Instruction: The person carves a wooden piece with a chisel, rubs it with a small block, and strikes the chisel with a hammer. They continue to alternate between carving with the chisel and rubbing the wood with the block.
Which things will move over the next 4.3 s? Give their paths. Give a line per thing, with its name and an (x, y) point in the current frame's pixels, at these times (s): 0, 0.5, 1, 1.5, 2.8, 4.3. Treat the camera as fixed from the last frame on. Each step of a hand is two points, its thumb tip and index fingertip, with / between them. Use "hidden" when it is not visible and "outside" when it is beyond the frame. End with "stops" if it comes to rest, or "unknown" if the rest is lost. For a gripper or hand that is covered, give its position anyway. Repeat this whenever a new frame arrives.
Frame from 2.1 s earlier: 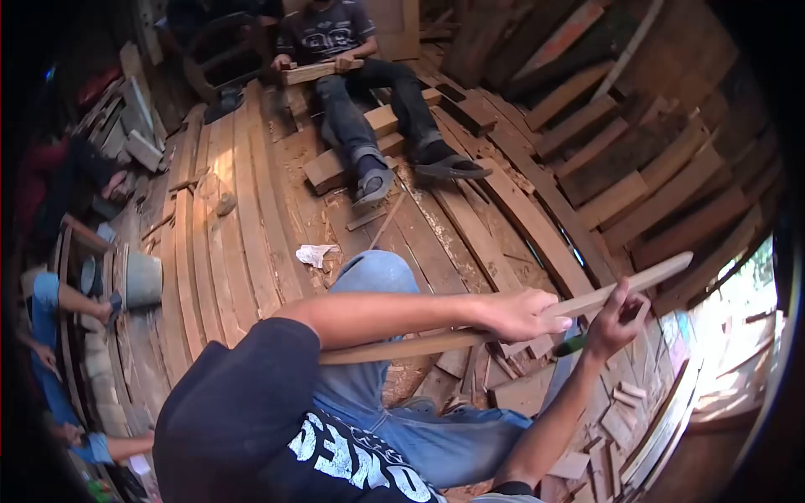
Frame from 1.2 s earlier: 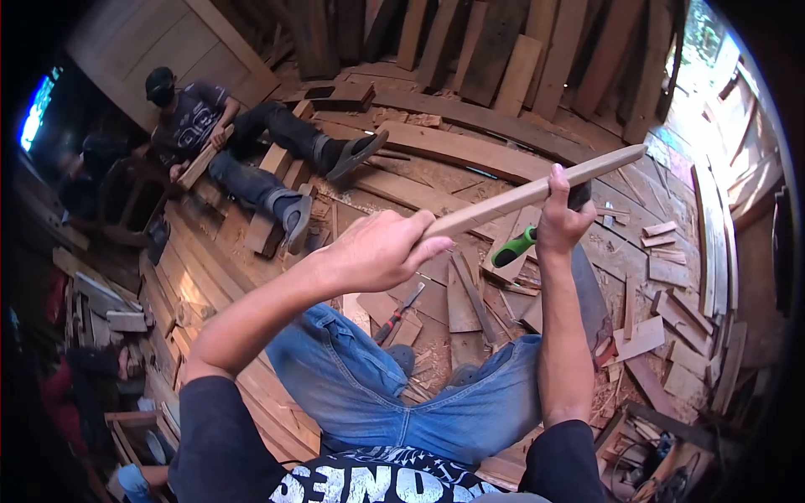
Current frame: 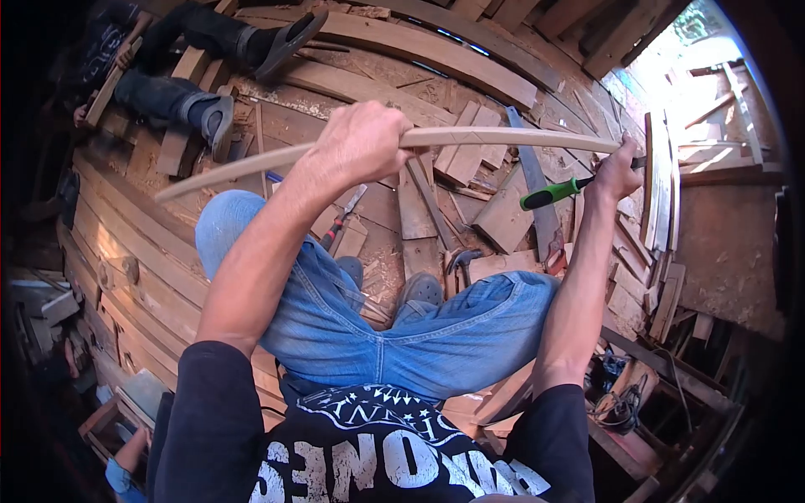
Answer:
long narrow wooden strip: (409, 138) (355, 127) (381, 127) (381, 127) (376, 133) (362, 134)
wide chisel with green and black handle: (584, 184) (541, 192) (503, 201) (526, 193) (505, 202) (509, 196)
left hand: (419, 154)/(405, 147) (381, 129)/(373, 128) (384, 131)/(377, 129) (380, 131)/(377, 128) (382, 132)/(378, 129) (376, 134)/(371, 129)
right hand: (627, 134)/(614, 143) (509, 118)/(512, 155) (491, 108)/(480, 163) (546, 95)/(519, 149) (496, 113)/(492, 182) (494, 113)/(479, 155)

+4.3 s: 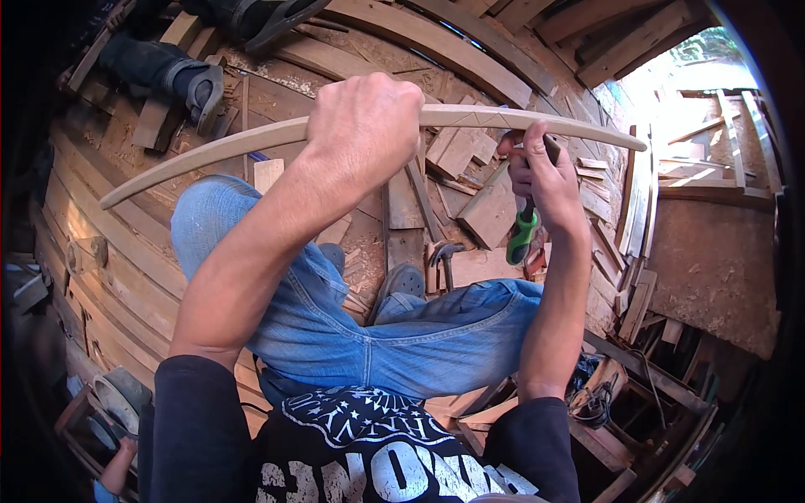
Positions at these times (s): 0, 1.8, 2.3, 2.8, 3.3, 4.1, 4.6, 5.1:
long narrow wooden strip: (384, 118) (388, 121) (385, 121) (388, 122) (398, 115) (484, 255) (488, 290) (490, 292)
wide chisel with green and black handle: (531, 201) (535, 198) (535, 198) (535, 198) (547, 190) (606, 346) (539, 368) (511, 365)
left hand: (399, 119)/(392, 113) (425, 130)/(396, 122) (465, 147)/(394, 128) (464, 149)/(396, 128) (462, 143)/(395, 124) (466, 262)/(440, 229) (466, 300)/(469, 277) (453, 298)/(457, 273)
right hand: (529, 118)/(502, 156) (523, 121)/(514, 144) (523, 121)/(515, 143) (525, 122)/(515, 145) (569, 111)/(563, 130) (657, 328)/(643, 343) (557, 335)/(546, 341) (539, 328)/(526, 320)

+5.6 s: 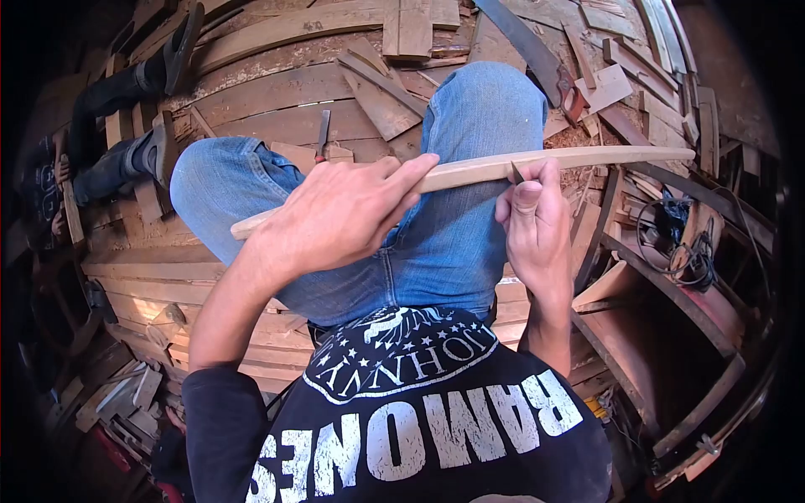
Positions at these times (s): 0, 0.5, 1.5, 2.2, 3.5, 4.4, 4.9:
long narrow wooden strip: (459, 174) (471, 171) (477, 183) (488, 222) (498, 156) (488, 159) (500, 165)
wide chisel with green and black handle: (528, 233) (511, 254) (511, 257) (503, 287) (519, 259) (518, 239) (514, 257)
left hand: (416, 200)/(419, 166) (456, 190)/(443, 183) (455, 209)/(456, 183) (452, 244)/(467, 217) (465, 181)/(510, 146) (468, 183)/(508, 143) (478, 197)/(510, 148)
right hand: (523, 177)/(518, 183) (545, 191)/(498, 197) (495, 217)/(485, 212) (488, 249)/(480, 248) (510, 197)/(515, 191) (520, 183)/(502, 201) (522, 190)/(527, 182)

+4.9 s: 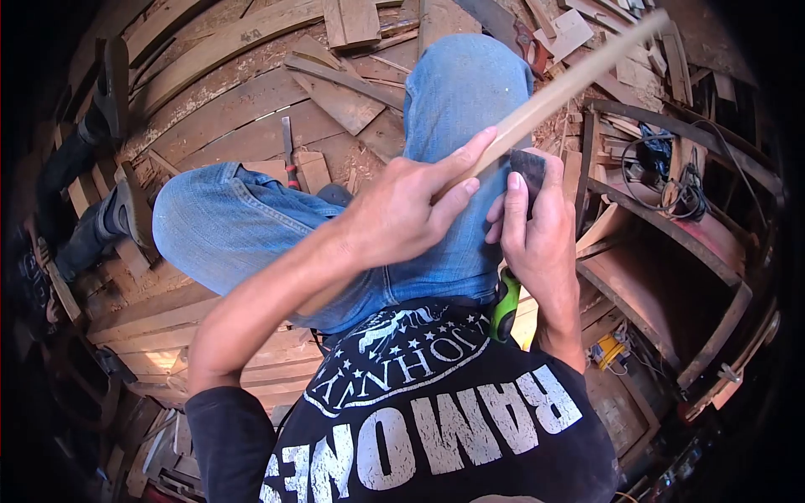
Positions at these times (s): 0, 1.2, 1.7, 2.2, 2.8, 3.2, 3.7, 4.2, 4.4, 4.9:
long narrow wooden strip: (484, 153) (487, 140) (483, 134) (484, 133) (483, 132) (485, 134) stops
wide chisel with green and black handle: (516, 245) (521, 228) (521, 224) (529, 223) (528, 226) (526, 228) (525, 229) (523, 236) (524, 238) (525, 243)
left hand: (468, 192)/(492, 133) (479, 181)/(484, 116) (474, 176)/(479, 113) (474, 175)/(479, 114) (477, 178)/(480, 120) (477, 178)/(482, 117) stops
right hand: (512, 175)/(515, 165) (497, 160)/(513, 150) (496, 152)/(512, 151) (498, 150)/(512, 143) (499, 152)/(512, 145) (500, 155)/(514, 148) (499, 155)/(516, 155) (498, 163)/(515, 163) (499, 165)/(516, 165) (499, 172)/(517, 171)

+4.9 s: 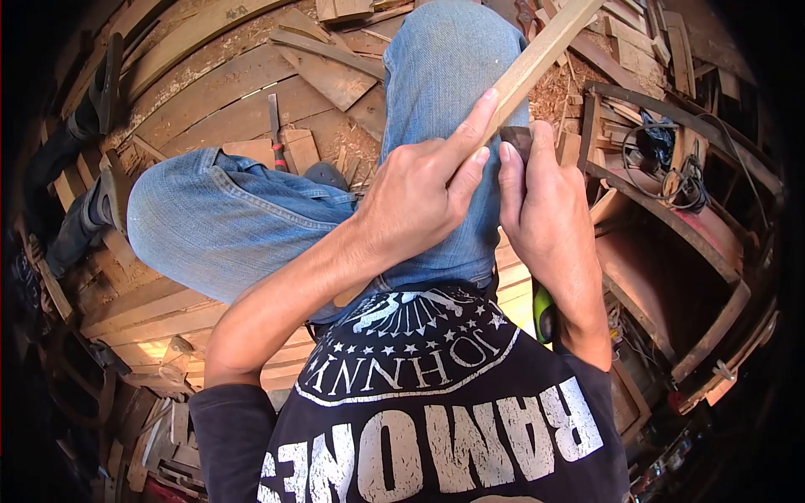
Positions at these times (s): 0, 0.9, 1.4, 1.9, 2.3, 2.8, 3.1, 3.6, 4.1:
long narrow wooden strip: (493, 111) (498, 117) (495, 115) (493, 114) (493, 114) (495, 118) stops
right hand: (504, 151)/(524, 151) (513, 135)/(528, 126) (509, 138)/(526, 134) (502, 149)/(523, 141) (502, 153)/(525, 148) (498, 174)/(513, 168) (519, 155)/(536, 144) (516, 148)/(530, 125) (516, 145)/(527, 125)

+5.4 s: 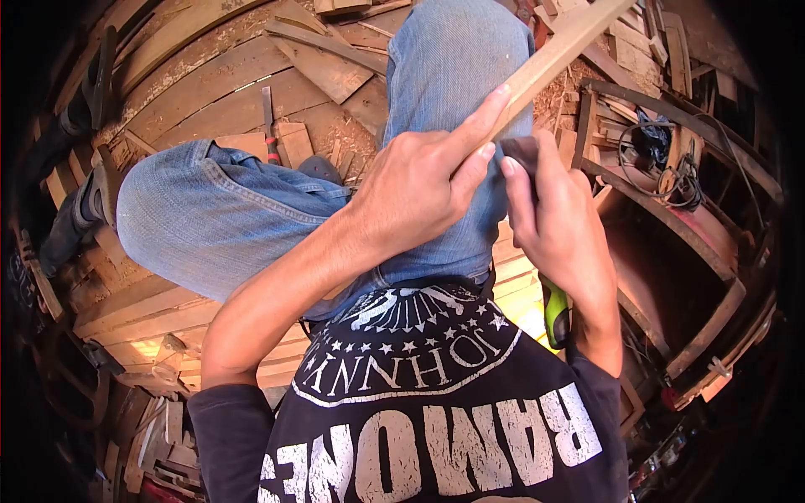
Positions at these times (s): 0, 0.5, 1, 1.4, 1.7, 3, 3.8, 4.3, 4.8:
long narrow wooden strip: (503, 109) (502, 128) (487, 130) (481, 127) (483, 127) (482, 108) (438, 73) (438, 73) (459, 60)
wide chisel with green and black handle: (541, 241) (581, 229) (587, 210) (587, 208) (587, 207) (591, 184) (608, 161) (614, 168) (617, 159)
left hand: (486, 151)/(505, 83) (475, 170)/(507, 100) (466, 177)/(495, 102) (465, 176)/(491, 109) (464, 177)/(491, 112) (468, 157)/(496, 88) (633, 231)/(642, 201) (672, 193)/(671, 168) (642, 168)/(660, 144)
right hand: (510, 164)/(522, 153) (534, 161)/(551, 175) (518, 150)/(540, 164) (517, 149)/(543, 171) (520, 149)/(540, 167) (518, 128)/(545, 155) (491, 113)/(517, 111) (527, 94)/(561, 107) outside

